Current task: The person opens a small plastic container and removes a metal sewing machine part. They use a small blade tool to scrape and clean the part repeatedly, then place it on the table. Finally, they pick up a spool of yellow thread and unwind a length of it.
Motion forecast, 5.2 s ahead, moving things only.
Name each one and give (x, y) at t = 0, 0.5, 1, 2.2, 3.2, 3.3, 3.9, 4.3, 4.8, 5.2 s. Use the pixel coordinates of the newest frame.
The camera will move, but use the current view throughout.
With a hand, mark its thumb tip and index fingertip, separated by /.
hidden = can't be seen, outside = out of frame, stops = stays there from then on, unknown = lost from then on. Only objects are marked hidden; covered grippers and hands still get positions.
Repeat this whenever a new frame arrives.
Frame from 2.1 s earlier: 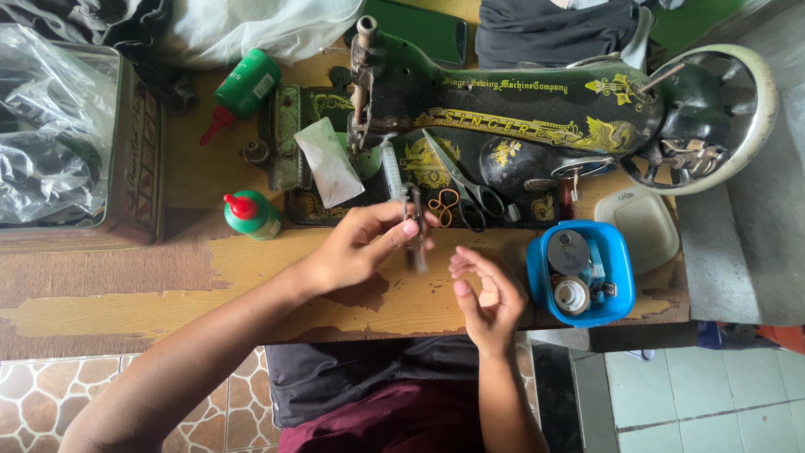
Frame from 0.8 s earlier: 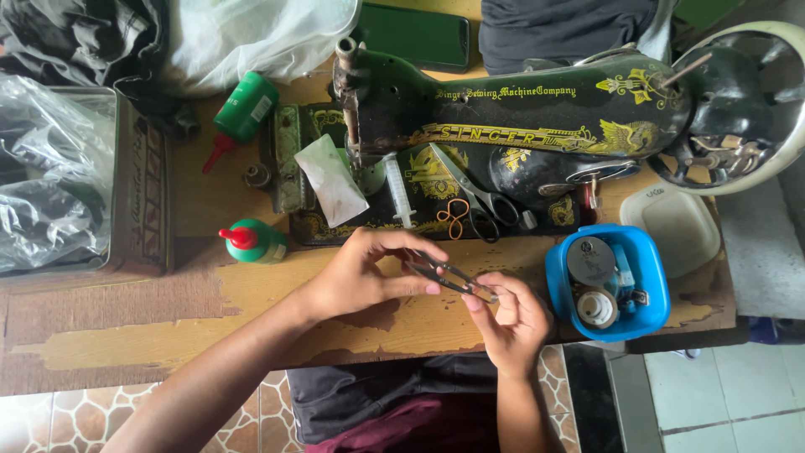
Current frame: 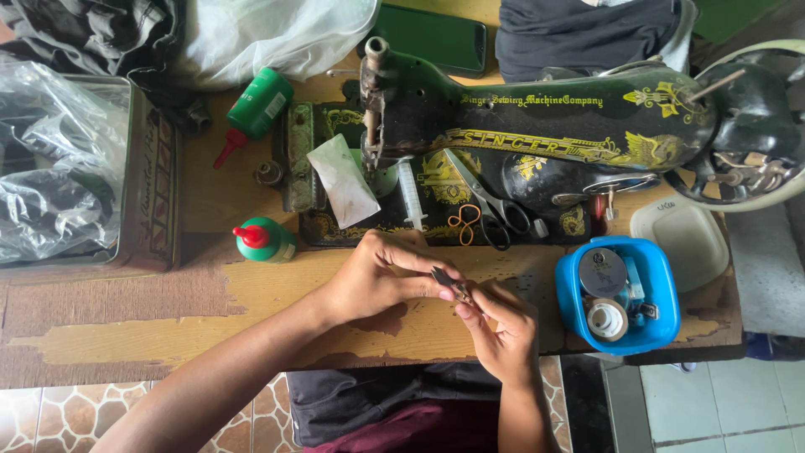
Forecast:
green oil bottle with red nozzle: (264, 240) (264, 240) (264, 240) (264, 240) (264, 240) (264, 240) (264, 240) (277, 236) (298, 316) (300, 319)
left hand: (444, 294)/(456, 271) (445, 292)/(455, 263) (443, 287)/(453, 267) (451, 302)/(461, 288) (448, 315)/(439, 282) (446, 306)/(427, 281) (267, 276)/(226, 271) (267, 240)/(267, 223) (250, 309)/(277, 291) (224, 315)/(243, 289)
right hand: (457, 303)/(461, 286) (454, 303)/(461, 284) (455, 303)/(462, 279) (460, 299)/(463, 284) (462, 303)/(466, 288) (462, 300)/(467, 282) (465, 292)/(472, 276) stops

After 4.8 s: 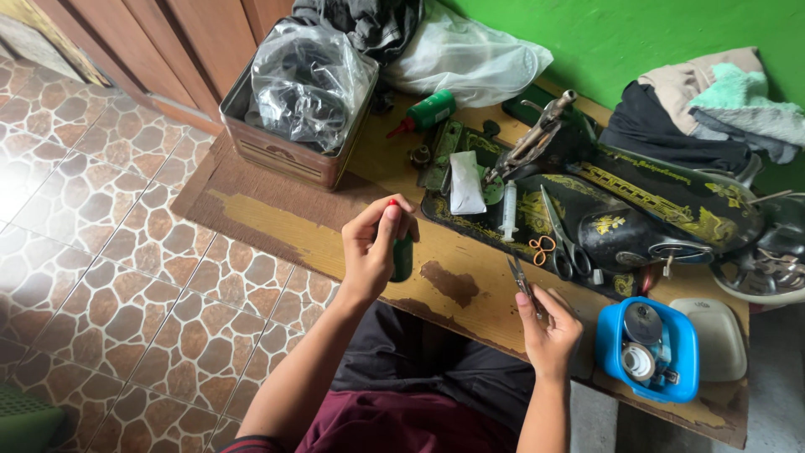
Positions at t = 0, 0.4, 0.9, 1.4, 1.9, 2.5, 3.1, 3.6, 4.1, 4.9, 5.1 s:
small metal thread snips: (525, 288) (526, 288) (541, 285) (552, 283) (538, 281) (522, 282) (522, 286) (515, 287) (510, 283) (517, 291) (529, 285)
green oil bottle with red nozzle: (399, 248) (391, 257) (397, 228) (393, 238) (396, 235) (432, 251) (441, 258) (438, 259) (431, 249) (429, 242) (424, 237)
left hand: (396, 209)/(413, 209) (363, 215)/(383, 204) (401, 220)/(409, 206) (408, 229)/(414, 208) (418, 241)/(390, 206) (441, 268)/(436, 225) (442, 279)/(450, 237) (447, 280)/(443, 233) (445, 268)/(427, 220) (439, 256)/(425, 221) (431, 253)/(417, 216)
right hand: (520, 297)/(529, 285) (522, 297)/(531, 284) (535, 297)/(544, 276) (544, 295)/(553, 269) (534, 292)/(537, 269) (515, 295)/(521, 277) (514, 296)/(516, 280) (508, 297)/(511, 281) (503, 296)/(506, 281) (512, 303)/(520, 282) (523, 298)/(533, 276)

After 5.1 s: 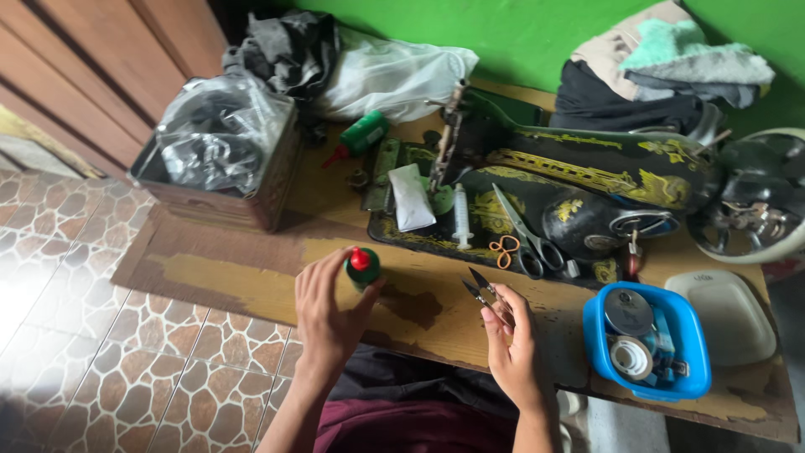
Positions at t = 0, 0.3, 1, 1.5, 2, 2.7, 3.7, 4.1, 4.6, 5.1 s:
small metal thread snips: (491, 298) (494, 298) (481, 305) (469, 313) (471, 320) (464, 309) (457, 318) (458, 320) (457, 323) (471, 304)
left hand: (378, 283)/(348, 249) (392, 288)/(340, 288) (476, 321)/(476, 301) (463, 322)/(466, 301) (461, 324)/(465, 309) (453, 312)/(451, 293) (457, 330)/(446, 311) (458, 330)/(448, 311) (460, 334)/(449, 312) (455, 313)/(446, 278)
right hand: (485, 313)/(493, 288) (490, 312)/(501, 290) (484, 320)/(490, 292) (477, 330)/(480, 307) (477, 336)/(482, 315) (470, 324)/(478, 300) (467, 333)/(470, 319) (469, 334)/(470, 318) (471, 337)/(474, 320) (474, 326)/(484, 306)

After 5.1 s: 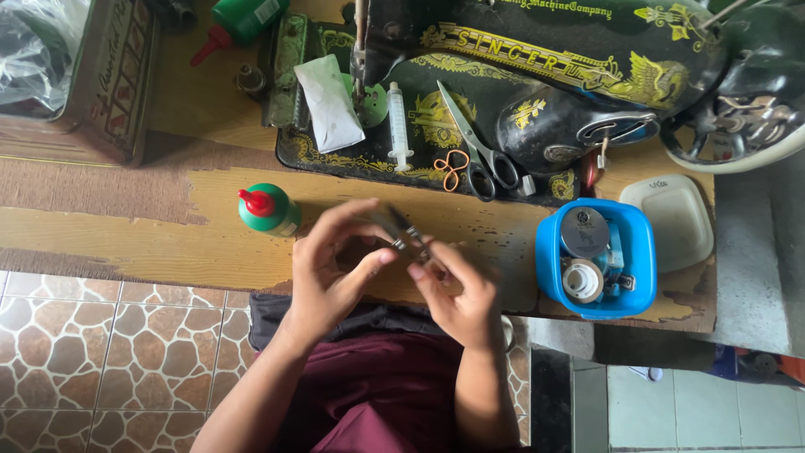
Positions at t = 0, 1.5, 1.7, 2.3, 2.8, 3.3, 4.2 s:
small metal thread snips: (410, 240) (422, 303) (432, 292) (426, 286) (412, 278) (382, 256) (366, 251)
left hand: (391, 255)/(376, 212) (409, 296)/(412, 286) (412, 309)/(416, 275) (410, 303)/(414, 281) (404, 295)/(405, 275) (381, 268)/(384, 255) (367, 249)/(373, 237)
right hand: (415, 264)/(426, 240) (409, 338)/(404, 282) (423, 321)/(425, 278) (422, 302)/(427, 282) (441, 303)/(444, 267) (429, 274)/(441, 250) (417, 281)/(417, 259)

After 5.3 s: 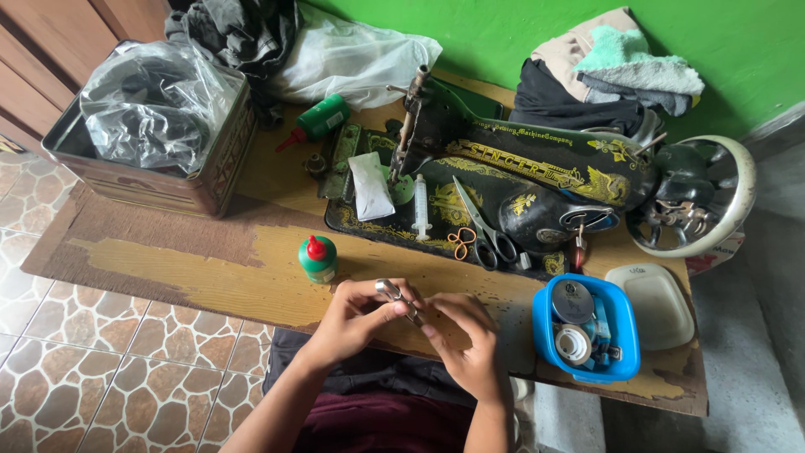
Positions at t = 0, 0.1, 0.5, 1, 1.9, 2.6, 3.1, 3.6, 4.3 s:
small metal thread snips: (401, 303) (400, 303) (402, 305) (410, 305) (406, 306) (404, 301) (403, 301) (392, 283) (435, 322)
left hand: (405, 308)/(412, 311) (406, 307)/(413, 310) (409, 309)/(416, 311) (420, 324)/(428, 303) (421, 327)/(424, 315) (420, 325)/(422, 317) (420, 322)/(422, 315) (410, 304)/(418, 296) (429, 338)/(435, 307)
right hand: (422, 323)/(431, 300) (419, 329)/(425, 304) (413, 333)/(424, 316) (423, 321)/(429, 308) (421, 325)/(421, 313) (420, 330)/(426, 322) (417, 330)/(425, 323) (424, 328)/(438, 294) (431, 331)/(440, 308)

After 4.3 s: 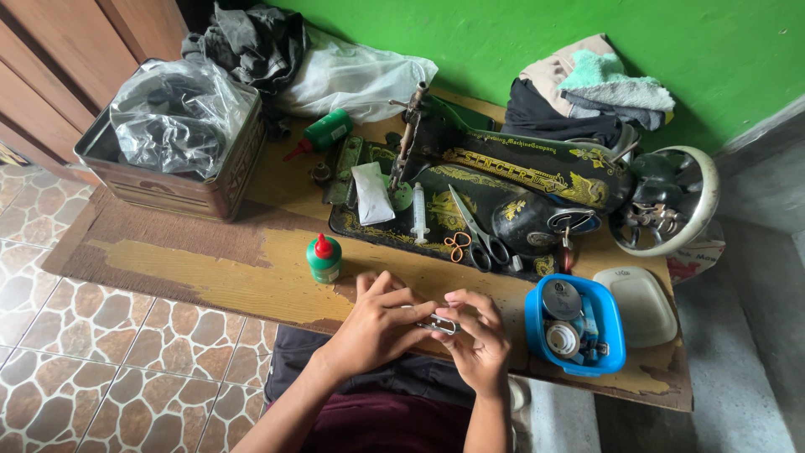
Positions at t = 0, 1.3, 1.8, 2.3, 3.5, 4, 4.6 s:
small metal thread snips: (434, 322) (420, 305) (421, 307) (424, 295) (420, 262) (423, 265) (427, 265)
left hand: (429, 337)/(434, 307) (412, 312)/(416, 298) (414, 311)/(417, 301) (412, 303)/(416, 273) (417, 296)/(421, 274) (425, 301)/(421, 280) (428, 304)/(422, 282)
right hand: (430, 331)/(439, 309) (429, 320)/(432, 305) (431, 322)/(435, 310) (441, 317)/(448, 293) (434, 277)/(432, 261) stops

